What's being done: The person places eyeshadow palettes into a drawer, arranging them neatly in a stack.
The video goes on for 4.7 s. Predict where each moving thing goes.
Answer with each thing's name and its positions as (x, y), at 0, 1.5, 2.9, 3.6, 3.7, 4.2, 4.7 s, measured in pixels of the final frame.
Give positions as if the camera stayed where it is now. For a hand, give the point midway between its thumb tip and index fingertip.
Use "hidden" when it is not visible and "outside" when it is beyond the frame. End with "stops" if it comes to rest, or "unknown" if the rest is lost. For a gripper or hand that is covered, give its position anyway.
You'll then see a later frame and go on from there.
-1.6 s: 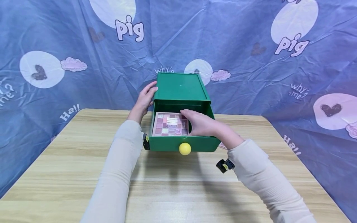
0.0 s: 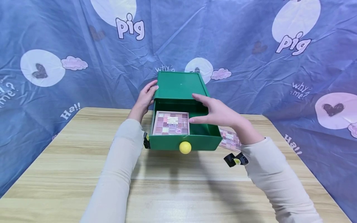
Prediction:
right hand: (195, 107) (234, 113) (236, 137) (235, 143) (235, 143) (237, 145) (238, 144)

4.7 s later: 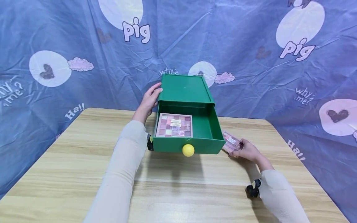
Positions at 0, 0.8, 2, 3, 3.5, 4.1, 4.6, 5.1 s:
pink eyeshadow palette: (231, 143) (234, 136) (242, 112) (222, 98) (203, 100) (189, 111) (181, 118) (177, 123)
right hand: (240, 148) (246, 140) (258, 114) (239, 99) (219, 101) (204, 110) (197, 117) (192, 120)

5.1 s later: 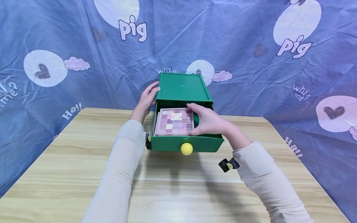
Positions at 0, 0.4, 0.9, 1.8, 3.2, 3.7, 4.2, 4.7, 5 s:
right hand: (190, 119) (188, 121) (187, 122) (191, 115) (205, 155) (189, 169) (185, 158) (185, 153) (185, 150)

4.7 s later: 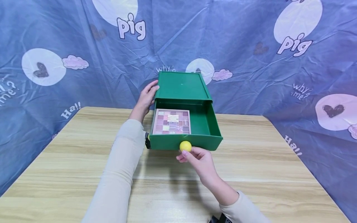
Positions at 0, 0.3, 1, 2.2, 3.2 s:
pink eyeshadow palette: (172, 122) (172, 120) (173, 111) hidden hidden
green drawer with yellow knob: (185, 129) (185, 127) (186, 120) (184, 110) (184, 108)
right hand: (184, 153) (185, 149) (187, 138) (185, 117) (179, 116)

